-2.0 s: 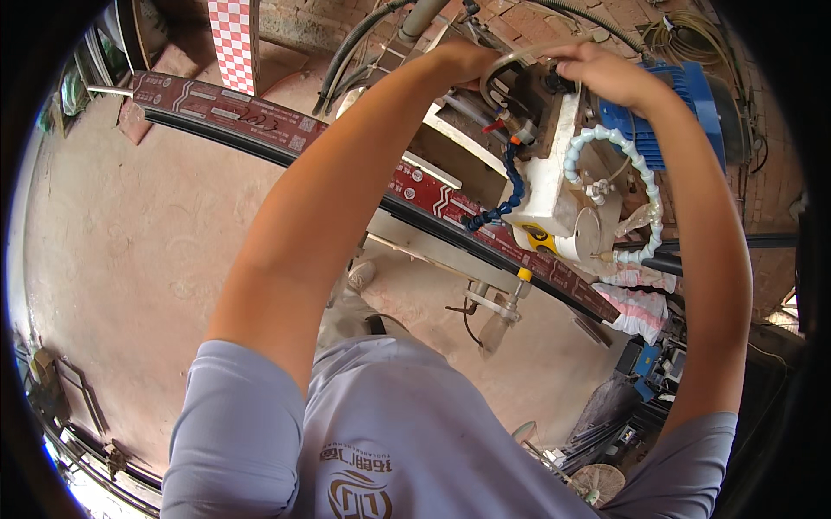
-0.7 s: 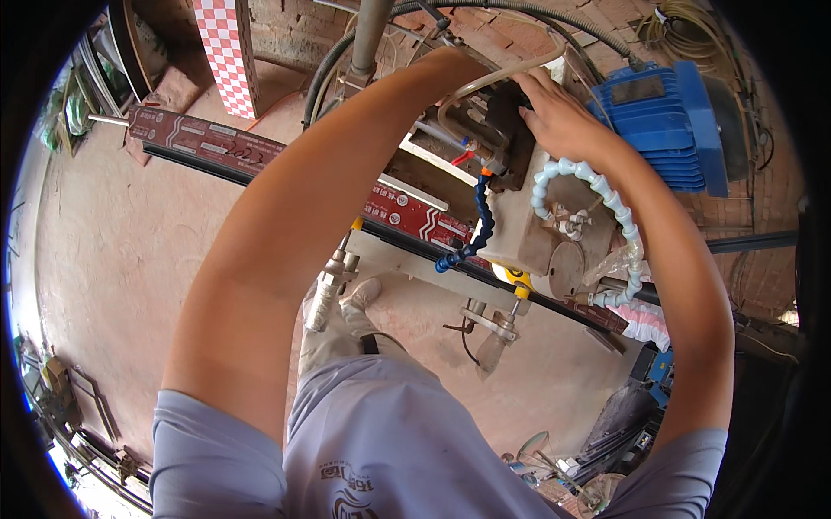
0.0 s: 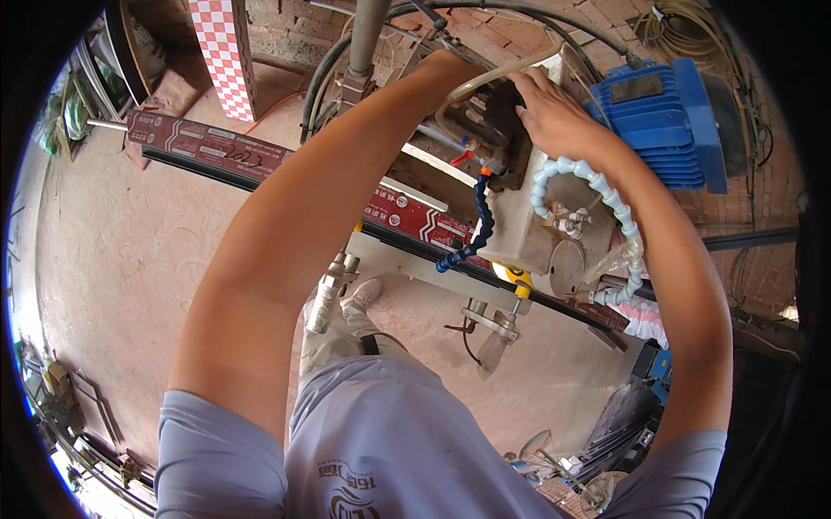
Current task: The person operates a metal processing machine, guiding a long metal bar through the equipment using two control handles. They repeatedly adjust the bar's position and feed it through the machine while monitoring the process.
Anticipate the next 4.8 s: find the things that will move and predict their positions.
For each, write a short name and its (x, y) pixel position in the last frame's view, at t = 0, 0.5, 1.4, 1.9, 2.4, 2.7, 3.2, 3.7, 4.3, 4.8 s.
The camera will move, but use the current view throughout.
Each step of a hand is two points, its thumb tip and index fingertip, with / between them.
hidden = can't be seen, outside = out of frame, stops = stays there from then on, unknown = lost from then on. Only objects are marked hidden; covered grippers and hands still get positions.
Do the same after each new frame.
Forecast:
long steel lever with black grip: (369, 23) (369, 23) (369, 23) (369, 23) (369, 23) (369, 23) outside (268, 127) (262, 200) (267, 211)
short black control handle: (647, 291) (647, 291) (647, 291) (647, 291) (647, 291) (647, 291) (662, 302) (653, 292) (644, 293) (643, 291)
white milling head with blue motor: (552, 226) (552, 226) (552, 226) (552, 226) (552, 226) (552, 226) (543, 208) (541, 210) (535, 213) (533, 215)
left hand: (491, 71)/(470, 93) (499, 61)/(484, 82) (504, 57)/(496, 87) (475, 72)/(483, 82) (413, 61)/(448, 72) unknown
right hand: (523, 108)/(510, 70) (523, 108)/(510, 71) (514, 105)/(506, 72) (515, 103)/(503, 67) (521, 119)/(509, 77) (721, 254)/(703, 211) (692, 290)/(661, 260) (683, 263)/(658, 262) (664, 242)/(653, 268) (661, 246)/(650, 266)

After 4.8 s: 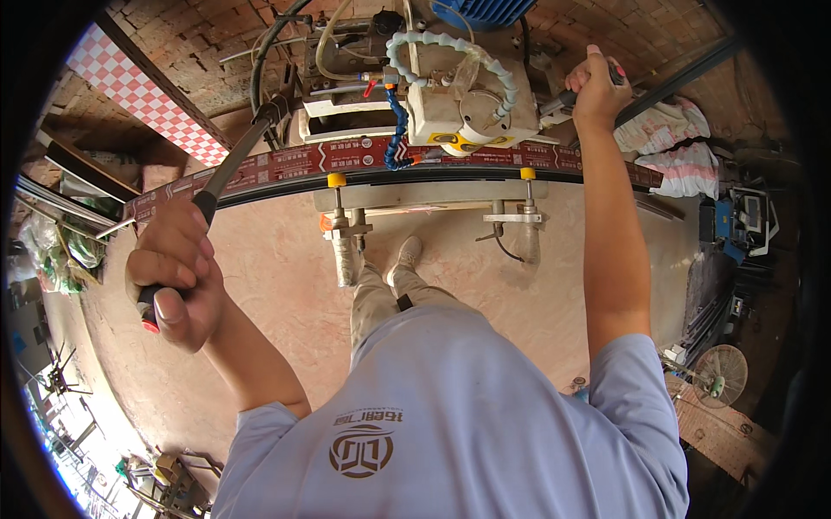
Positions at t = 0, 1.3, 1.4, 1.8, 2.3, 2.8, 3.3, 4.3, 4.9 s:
long steel lever with black grip: (223, 175) (253, 228) (254, 228) (249, 227) (251, 222) (257, 227) (264, 224) (249, 216) (182, 141)
short black control handle: (584, 88) (573, 89) (571, 91) (576, 95) (579, 98) (564, 94) (547, 95) (555, 82) (579, 84)
white milling head with blue motor: (469, 93) (481, 102) (481, 102) (466, 99) (461, 94) (463, 97) (468, 99) (479, 88) (456, 82)
left hand: (167, 312)/(185, 278) (266, 361)/(253, 342) (270, 362)/(256, 345) (264, 341)/(255, 340) (263, 336)/(257, 334) (278, 350)/(264, 340) (282, 342)/(272, 342) (275, 343)/(253, 336) (97, 153)/(130, 170)
right hand: (590, 50)/(595, 74) (594, 62)/(595, 71) (594, 63)/(595, 72) (578, 60)/(585, 81) (574, 57)/(584, 81) (579, 59)/(590, 82) (581, 57)/(593, 84) (622, 57)/(599, 77) (631, 55)/(592, 72)

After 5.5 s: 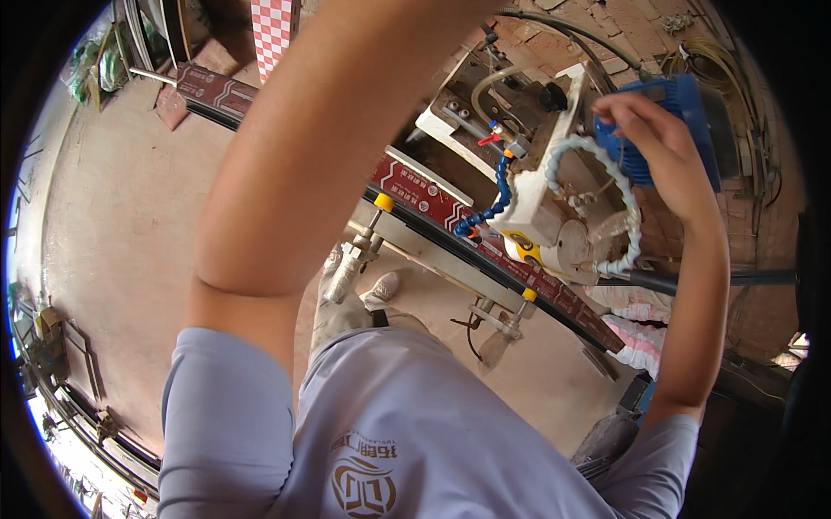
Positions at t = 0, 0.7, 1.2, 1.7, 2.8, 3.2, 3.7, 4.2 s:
long steel lever with black grip: (453, 24) (456, 2) stops
right hand: (623, 110)/(603, 106) (557, 112)/(549, 84) (556, 113)/(550, 84) (550, 107)/(552, 82) (554, 110)/(553, 85) (552, 108)/(551, 84) (552, 113)/(551, 84) (557, 118)/(556, 94)

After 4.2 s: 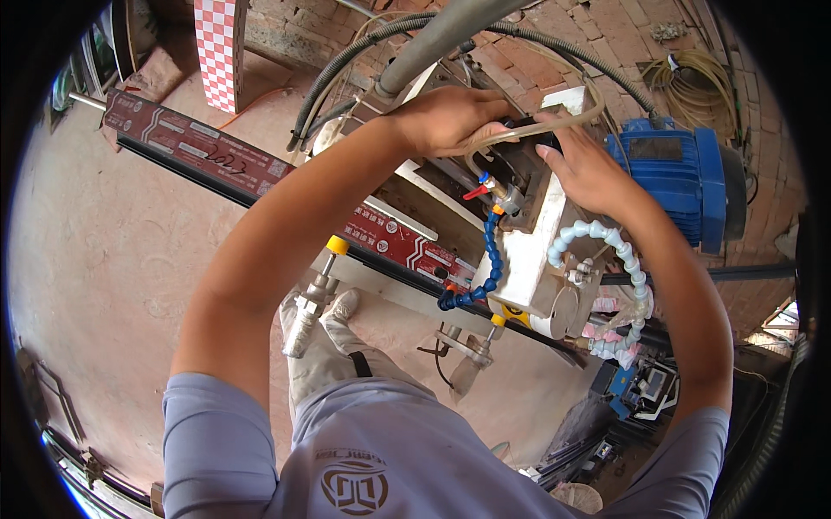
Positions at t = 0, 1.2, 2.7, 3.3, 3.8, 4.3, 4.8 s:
long steel lever with black grip: (454, 26) (454, 26) (454, 26) (454, 26) (454, 26) outside outside
short black control handle: (658, 337) (658, 337) (658, 337) (658, 337) (658, 337) (640, 328) (635, 323)
white milling head with blue motor: (558, 266) (558, 266) (558, 266) (558, 266) (558, 266) (539, 260) (543, 254)
left hand: (509, 134)/(507, 118) (517, 113)/(506, 131) (501, 128)/(501, 103) (520, 101)/(523, 102) (394, 68)/(423, 96) unknown
right hand: (543, 150)/(542, 117) (538, 148)/(537, 112) (529, 145)/(531, 111) (524, 143)/(528, 111) (681, 294)/(669, 250) (681, 347)/(663, 310) (679, 315)/(654, 318)

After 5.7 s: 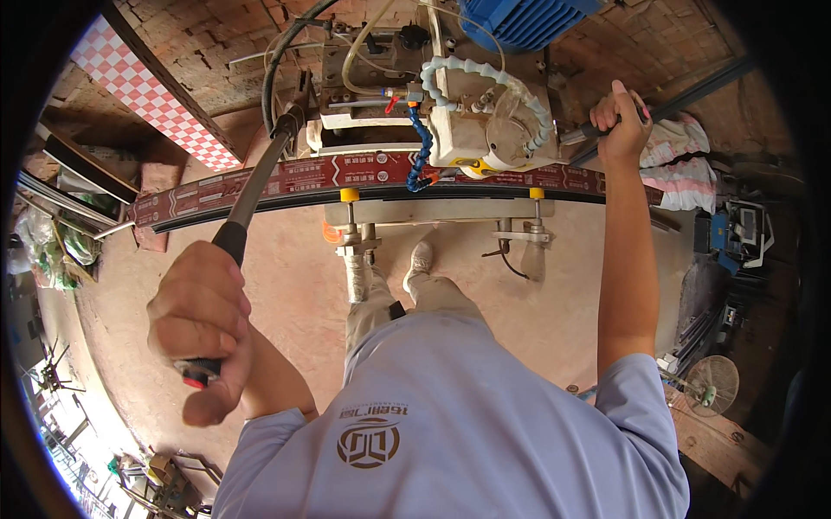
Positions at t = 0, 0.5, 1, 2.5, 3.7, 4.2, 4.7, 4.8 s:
long steel lever with black grip: (247, 204) (258, 226) (272, 257) (289, 258) (273, 263) (279, 250) stops
short black control handle: (606, 123) (601, 127) (603, 125) (589, 122) (600, 121) stops
white milling head with blue motor: (492, 112) (494, 114) (493, 111) (471, 113) (488, 112) (486, 115) stops
left hand: (207, 450)/(223, 341) (241, 446)/(253, 368) (266, 436)/(280, 373) (259, 442)/(286, 379) (264, 439)/(285, 371) (260, 436)/(279, 373) (269, 442)/(283, 378) (272, 444)/(285, 378)
right hand: (618, 85)/(623, 115) (617, 86)/(621, 114) (612, 87)/(617, 111) (601, 81)/(604, 103) (617, 85)/(614, 105) (616, 94)/(614, 114) (616, 98)/(612, 110) (615, 97)/(611, 108)

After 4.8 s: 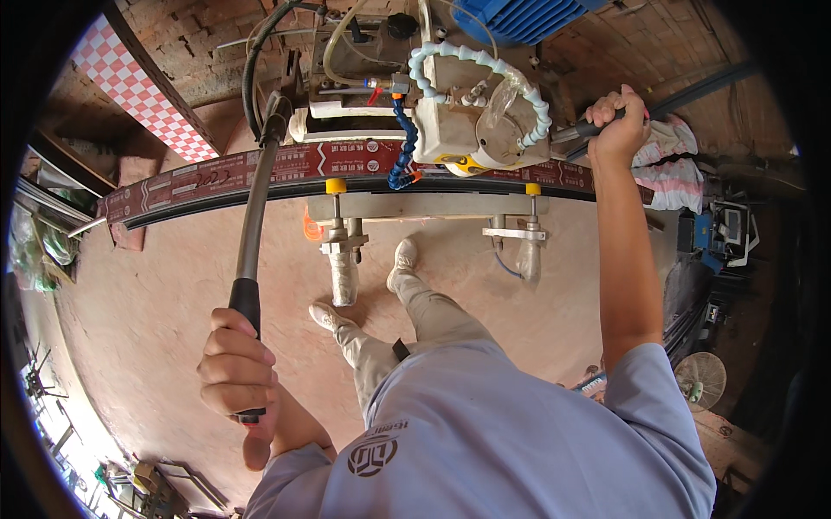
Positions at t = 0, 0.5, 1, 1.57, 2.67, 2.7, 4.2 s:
long steel lever with black grip: (251, 240) (252, 244) (258, 259) (261, 265) (265, 262) (265, 262) (273, 263)
short black control handle: (604, 121) (604, 119) (611, 124) (618, 123) (621, 121) (622, 120) (609, 130)
white milling head with blue motor: (480, 108) (482, 104) (495, 104) (503, 99) (506, 94) (506, 93) (495, 108)
left hand: (258, 473)/(267, 396) (265, 479)/(268, 404) (287, 479)/(279, 412) (298, 432)/(287, 410) (298, 420)/(290, 405) (297, 420)/(290, 405) (310, 408)/(296, 391)
right hand: (623, 92)/(619, 102) (627, 90)/(624, 100) (633, 95)/(635, 103) (640, 87)/(637, 103) (642, 87)/(639, 107) (641, 87)/(639, 106) (629, 94)/(630, 113)

